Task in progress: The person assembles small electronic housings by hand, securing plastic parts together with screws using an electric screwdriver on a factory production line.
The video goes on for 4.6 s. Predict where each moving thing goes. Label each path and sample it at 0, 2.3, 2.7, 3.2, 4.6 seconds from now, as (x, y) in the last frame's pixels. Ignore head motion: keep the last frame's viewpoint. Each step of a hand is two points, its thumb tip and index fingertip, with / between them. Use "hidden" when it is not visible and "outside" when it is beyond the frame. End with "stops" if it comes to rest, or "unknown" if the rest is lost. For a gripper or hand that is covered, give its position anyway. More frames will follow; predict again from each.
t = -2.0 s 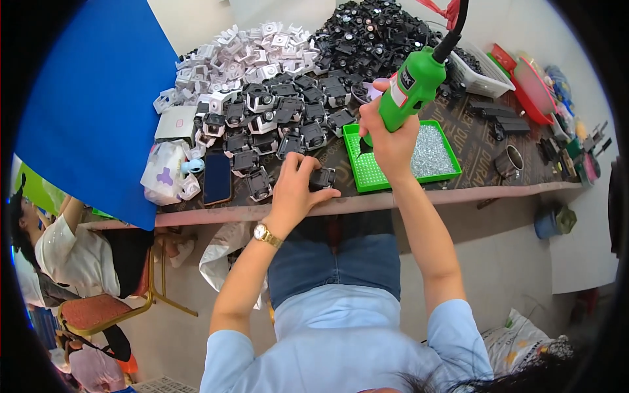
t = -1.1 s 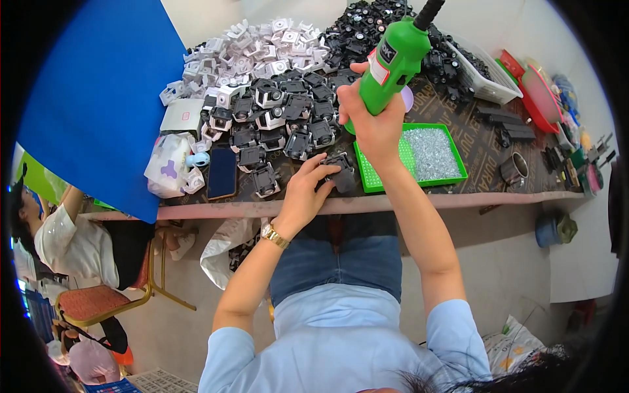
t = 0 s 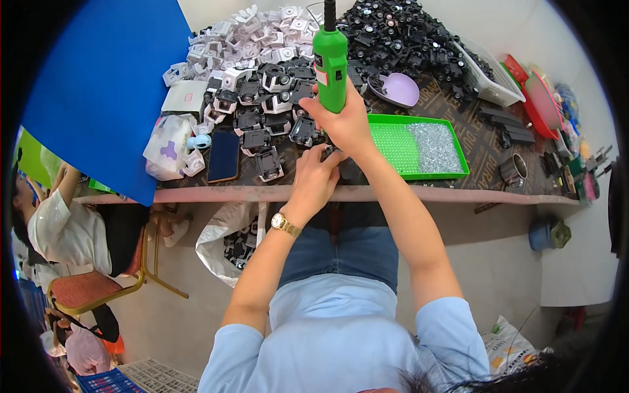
green electric screwdriver: (331, 77) (381, 74) (377, 63) (358, 65) (405, 74)
right hand: (298, 105)/(311, 84) (350, 84)/(365, 75) (338, 75)/(349, 59) (325, 80)/(336, 65) (363, 83)/(376, 66)

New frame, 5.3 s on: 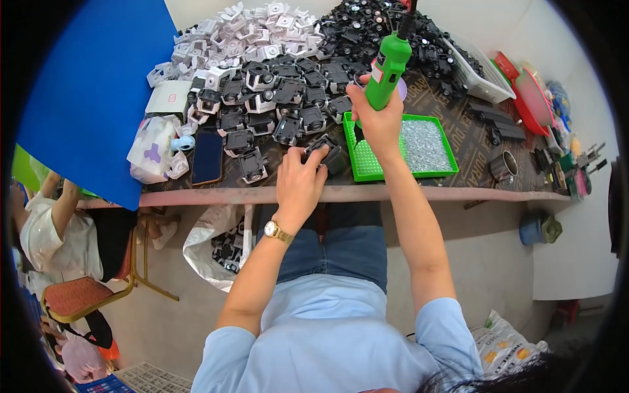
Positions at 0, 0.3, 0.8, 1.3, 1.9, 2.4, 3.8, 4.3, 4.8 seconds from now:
green electric screwdriver: (385, 79) (401, 66) (361, 63) (341, 67) (385, 66) (393, 84) (364, 79) (326, 85) (337, 84)
right hand: (344, 89)/(361, 78) (353, 72)/(370, 55) (316, 82)/(330, 62) (307, 86)/(325, 76) (339, 75)/(360, 59) (353, 91)/(369, 78) (312, 98)/(328, 78) (286, 116)/(305, 93) (296, 109)/(314, 90)

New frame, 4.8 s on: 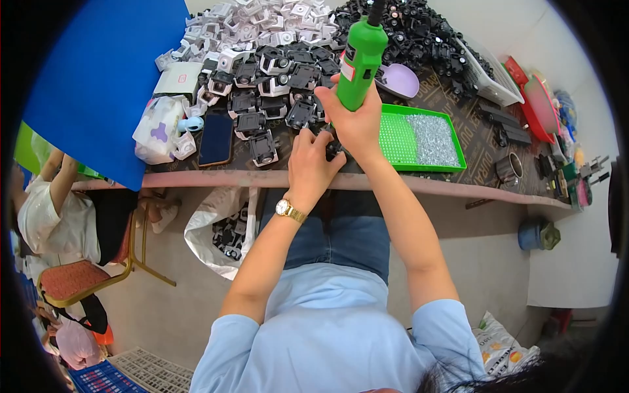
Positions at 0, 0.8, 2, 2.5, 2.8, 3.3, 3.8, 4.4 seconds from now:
green electric screwdriver: (358, 72) (421, 84) (428, 76) (386, 58) (394, 64) (405, 67) (400, 69) (407, 66)
black and white plastic housing: (332, 145) (291, 250) hidden hidden hidden hidden hidden hidden
black and white plastic housing: (262, 148) (262, 148) (293, 153) (318, 148) stops
left hand: (339, 154)/(330, 139) (281, 240)/(291, 222) (300, 164)/(285, 145) (325, 163)/(304, 132) (327, 156)/(309, 127) (320, 144)/(314, 139) (325, 148)/(316, 144) (326, 148)/(315, 135)
right hand: (315, 93)/(333, 75) (381, 89)/(394, 74) (388, 78)/(401, 66) (343, 61)/(349, 52) (350, 64)/(356, 55) (363, 67)/(366, 57) (358, 71)/(358, 57) (361, 65)/(366, 51)

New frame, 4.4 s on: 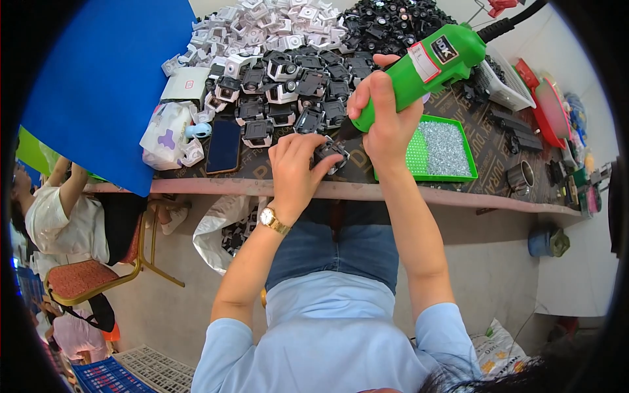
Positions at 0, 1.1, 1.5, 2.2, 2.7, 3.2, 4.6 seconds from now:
green electric screwdriver: (417, 76) (369, 62) (379, 62) (391, 65) (402, 70) (395, 69) (347, 72)
black and white plastic housing: (331, 155) (335, 153) (334, 153) (335, 152) (334, 155) (333, 154) (344, 153)
left hand: (334, 158)/(323, 144) (341, 170)/(330, 147) (340, 170)/(331, 147) (339, 160)/(325, 143) (330, 152)/(325, 147) (331, 153)/(323, 146) (362, 159)/(349, 145)
right hand: (368, 75)/(374, 59) (321, 79)/(334, 61) (327, 77)/(343, 58) (335, 76)/(350, 59) (351, 75)/(355, 60) (338, 81)/(351, 63) (308, 100)/(326, 82)

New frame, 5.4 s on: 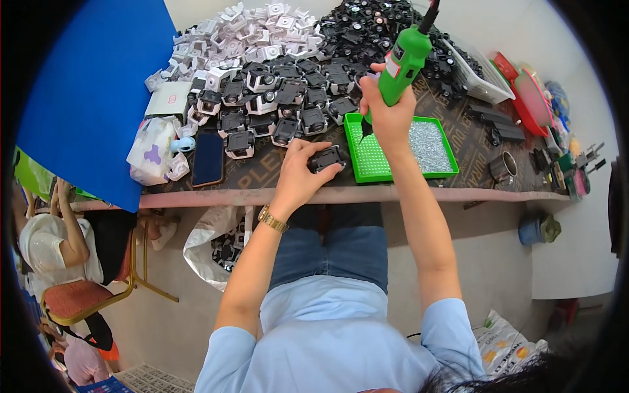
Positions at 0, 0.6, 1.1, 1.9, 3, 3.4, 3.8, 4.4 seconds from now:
green electric screwdriver: (399, 73) (389, 83) (385, 85) (370, 71) (346, 70) (420, 86) (398, 92) (396, 90)
right hand: (357, 81)/(373, 64) (352, 97)/(365, 82) (347, 100)/(362, 88) (328, 87)/(337, 71) (314, 85)/(335, 82) (378, 89)/(391, 75) (359, 103)/(373, 84) (356, 100)/(370, 88)

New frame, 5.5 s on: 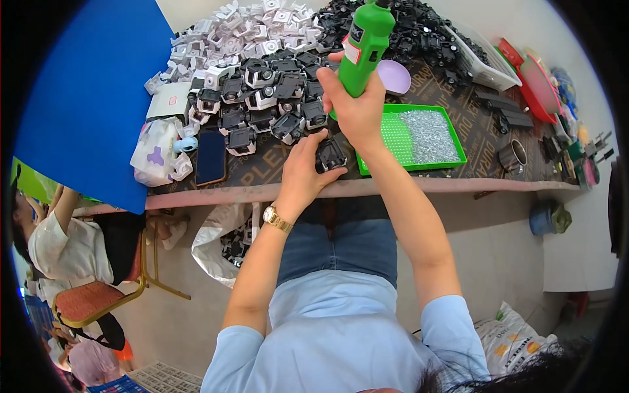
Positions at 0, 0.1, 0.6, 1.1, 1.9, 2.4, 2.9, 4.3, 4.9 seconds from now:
green electric screwdriver: (361, 57) (380, 54) (393, 79) (393, 78) (413, 62) (347, 58) (335, 59) (401, 82) (382, 84)
right hand: (320, 72)/(331, 57) (334, 70)/(347, 52) (352, 94)/(365, 75) (351, 95)/(364, 78) (364, 69)/(372, 56) (305, 82)/(318, 62) (295, 86)/(312, 68) (356, 97)/(373, 79) (344, 101)/(361, 83)

